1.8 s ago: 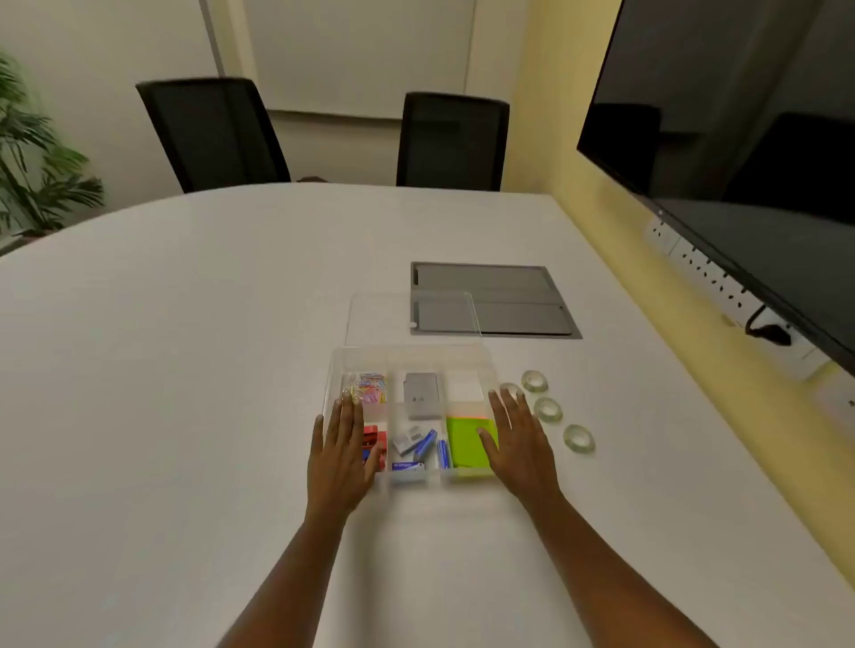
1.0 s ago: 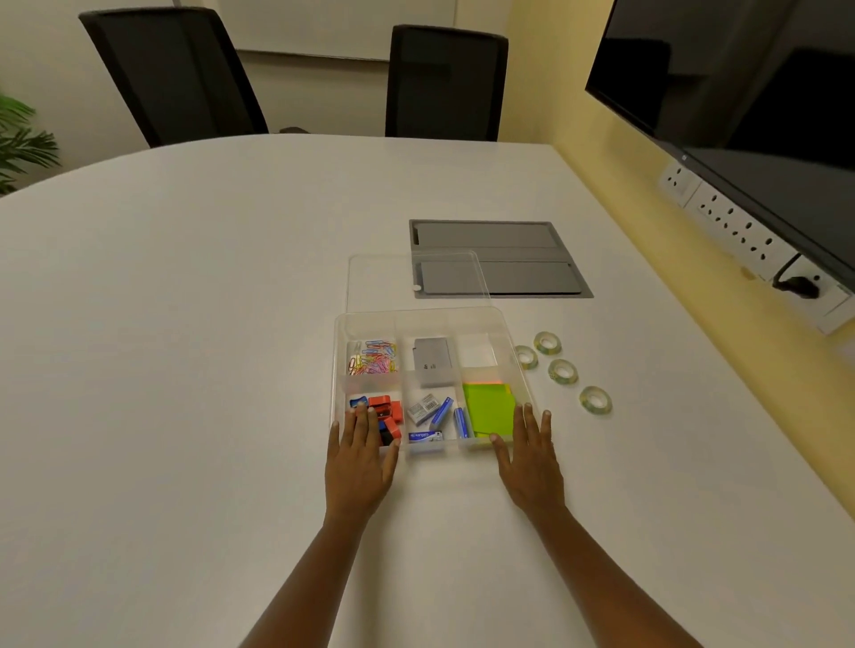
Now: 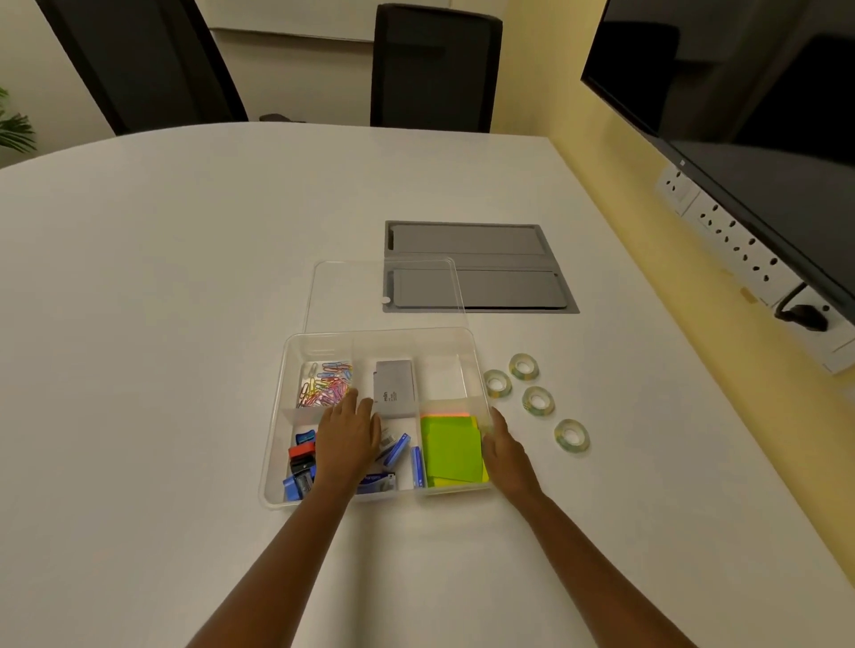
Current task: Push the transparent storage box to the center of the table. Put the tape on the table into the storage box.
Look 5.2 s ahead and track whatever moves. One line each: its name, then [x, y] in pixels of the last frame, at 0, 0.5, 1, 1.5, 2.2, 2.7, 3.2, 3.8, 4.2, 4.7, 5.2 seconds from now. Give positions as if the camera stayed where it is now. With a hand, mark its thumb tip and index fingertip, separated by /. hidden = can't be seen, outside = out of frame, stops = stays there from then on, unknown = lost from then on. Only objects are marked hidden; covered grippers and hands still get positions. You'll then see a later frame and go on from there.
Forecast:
transparent compartment storage box: [379, 415] [378, 431] stops
small clear tape roll: [572, 436] [533, 413] [491, 388] [441, 402] stops
small clear tape roll: [537, 401] [537, 401] [537, 401] [535, 399] [519, 401] [443, 392] [452, 393] stops
small clear tape roll: [496, 383] [496, 383] [496, 383] [496, 383] [496, 383] [496, 383] [493, 387] [434, 384] [434, 384] [434, 384] [432, 391]
small clear tape roll: [524, 366] [524, 366] [524, 366] [524, 366] [524, 366] [524, 366] [524, 366] [524, 366] [523, 367] [459, 354] [449, 370]
left hand: [377, 411]/[369, 402] [380, 405]/[366, 393] [379, 401]/[356, 371] [382, 400]/[359, 370] stops
right hand: [486, 434]/[494, 405] [543, 438]/[549, 424] [479, 397]/[490, 374] [526, 412]/[542, 397] [526, 405]/[521, 397] [457, 392]/[443, 387] [499, 401]/[496, 387] [466, 364]/[460, 358] [519, 384]/[529, 372] [461, 367]/[465, 355] [478, 399]/[471, 358]

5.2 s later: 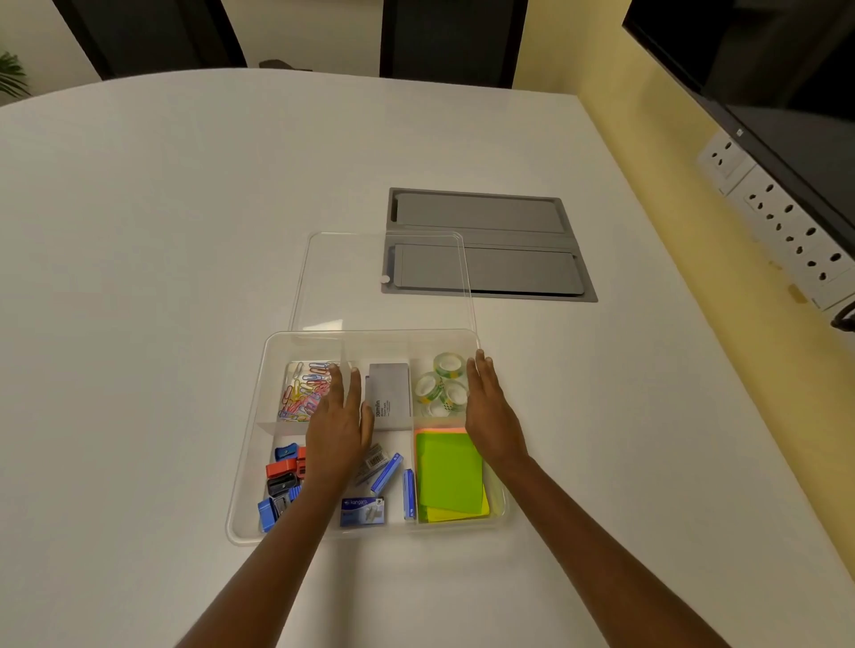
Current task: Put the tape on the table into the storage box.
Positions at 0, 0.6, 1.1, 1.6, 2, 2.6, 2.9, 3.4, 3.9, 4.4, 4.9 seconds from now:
transparent compartment storage box: [369, 433] [371, 457] stops
small clear tape roll: [437, 408] [438, 429] [428, 426] stops
small clear tape roll: [454, 395] [451, 412] [450, 412] hidden hidden hidden hidden hidden hidden hidden hidden
small clear tape roll: [429, 387] [429, 400] [427, 387] [427, 387] [427, 387] [424, 382] [442, 376] hidden hidden hidden [452, 386]
small clear tape roll: [449, 365] [451, 382] [452, 382] [452, 382] [452, 382] [452, 382] hidden hidden hidden hidden hidden
left hand: [366, 403]/[352, 367] [373, 417]/[349, 380] [374, 420]/[352, 387] stops
right hand: [480, 397]/[474, 351] [445, 405]/[445, 396] [449, 400]/[452, 398] [441, 407]/[443, 398] [453, 423]/[449, 422] [431, 406]/[422, 392] [464, 396]/[441, 382] [453, 388]/[428, 367] [452, 396]/[436, 392] [454, 399]/[429, 374] [440, 421]/[445, 416]

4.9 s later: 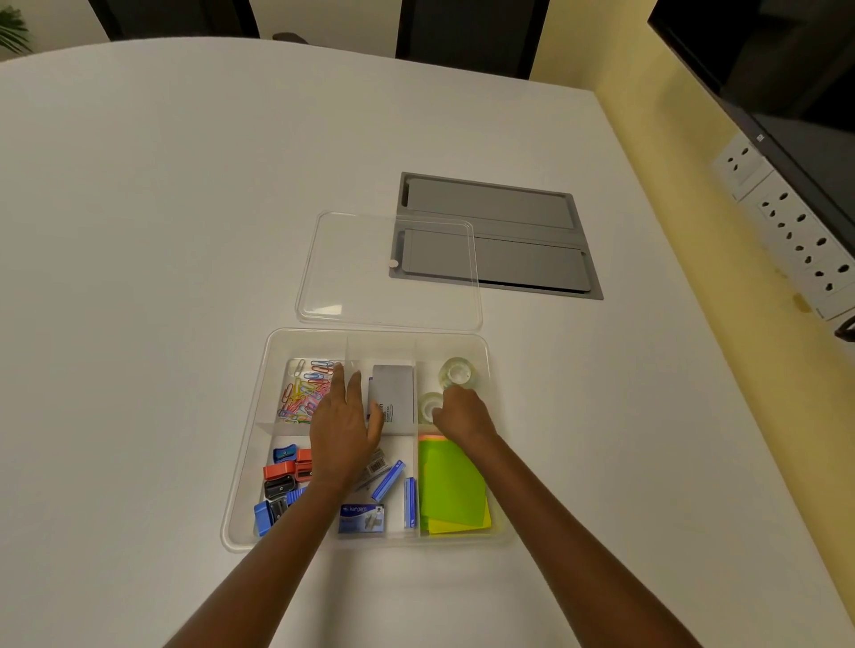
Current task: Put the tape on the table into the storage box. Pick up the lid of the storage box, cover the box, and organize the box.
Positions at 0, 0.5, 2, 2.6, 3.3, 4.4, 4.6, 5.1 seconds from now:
transparent plastic lid: [391, 270] [391, 270] [391, 270] [391, 270] [391, 270] [393, 261] [392, 250] [401, 240]
left hand: [374, 402]/[355, 373] [375, 401]/[356, 374] [373, 402]/[358, 379] [373, 401]/[359, 378] [379, 393]/[354, 353] [290, 294]/[298, 284] [272, 278]/[287, 265] [225, 211]/[246, 204]
right hand: [443, 407]/[448, 402] [444, 370]/[454, 348] [447, 405]/[448, 401] [448, 379]/[455, 347] [437, 387]/[439, 379] [492, 313]/[481, 301] [507, 289]/[491, 276] [537, 220]/[532, 218]

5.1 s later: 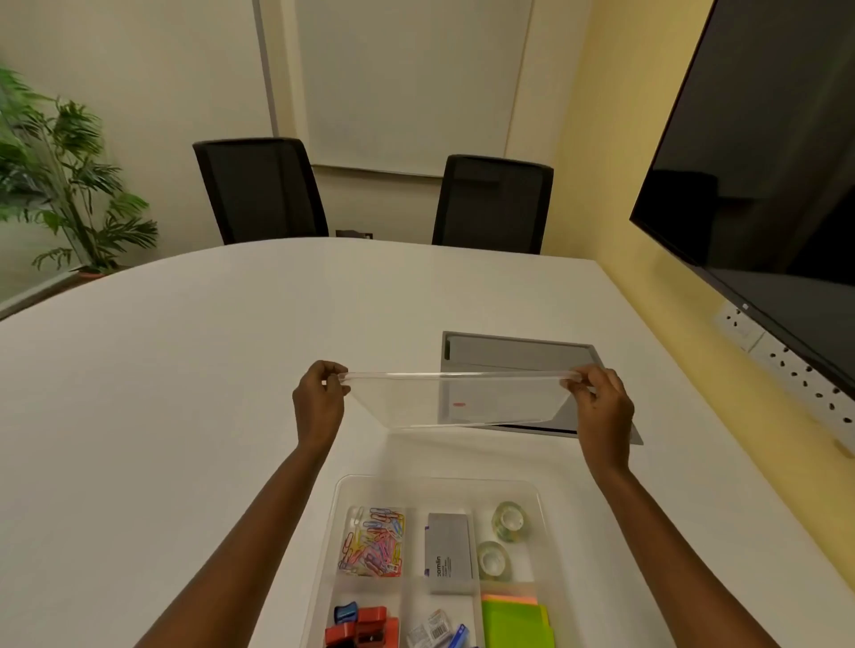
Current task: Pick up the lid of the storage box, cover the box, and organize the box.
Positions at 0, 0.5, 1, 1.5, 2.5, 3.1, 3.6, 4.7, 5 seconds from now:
transparent plastic lid: [461, 398] [464, 391] [440, 424] [433, 536] [442, 598] [446, 573] [446, 576] [445, 582] [447, 571]
left hand: [327, 379]/[342, 373] [327, 410]/[337, 399] [293, 455]/[303, 442] [306, 541]/[299, 524] [310, 616]/[307, 601] [321, 587]/[310, 575] [315, 601]/[315, 590] [340, 630]/[321, 551] [361, 576]/[334, 531]
right hand: [572, 381]/[568, 379] [639, 350]/[638, 344] [599, 445]/[598, 432] [575, 588]/[575, 570] outside/[575, 646] outside outside outside/[571, 602] [532, 618]/[561, 578]

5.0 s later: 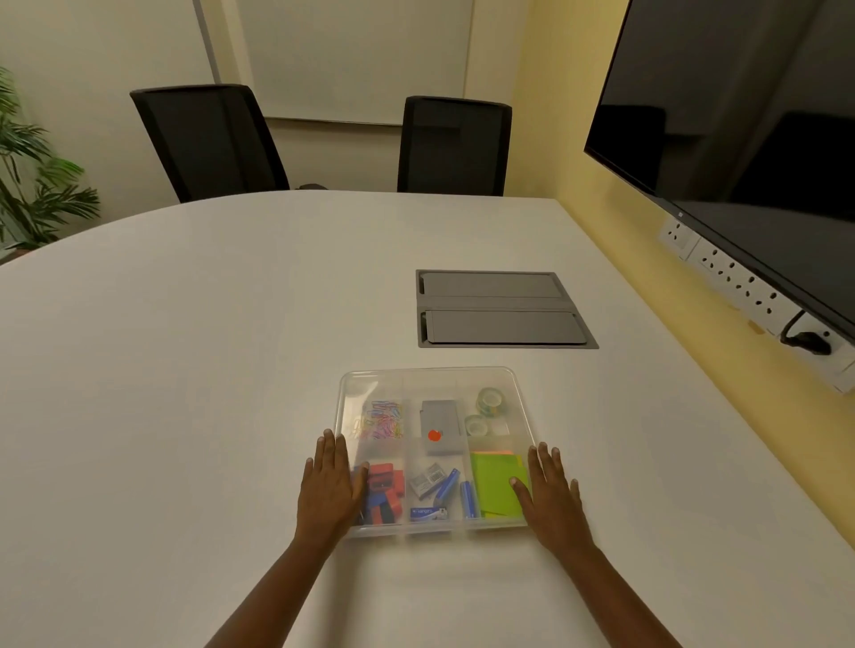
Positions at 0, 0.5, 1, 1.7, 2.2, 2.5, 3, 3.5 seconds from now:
transparent compartment storage box: [437, 453] [437, 453] [437, 453] [437, 453] [437, 453] [439, 458] [440, 436] [439, 385]
transparent plastic lid: [437, 445] [438, 449] [438, 450] [439, 452] [438, 449] [438, 449] [439, 428] [439, 376]
small clear tape roll: [477, 426] [477, 426] [477, 426] [477, 426] [477, 426] [478, 432] [478, 412] [473, 368]
small clear tape roll: [490, 401] [490, 401] [490, 401] [490, 401] [490, 401] [491, 403] [490, 387] [485, 349]
left hand: [364, 460]/[335, 431] [382, 405]/[355, 381] [383, 397]/[355, 383] [387, 402]/[353, 373] [370, 408]/[344, 388] [353, 440]/[337, 413] [344, 420]/[347, 422] [357, 365]/[360, 373]
right hand: [509, 468]/[532, 445] [496, 403]/[511, 377] [493, 394]/[505, 370] [492, 396]/[506, 371] [504, 407]/[513, 382] [531, 452]/[534, 441] [529, 429]/[523, 438] [519, 376]/[513, 386]

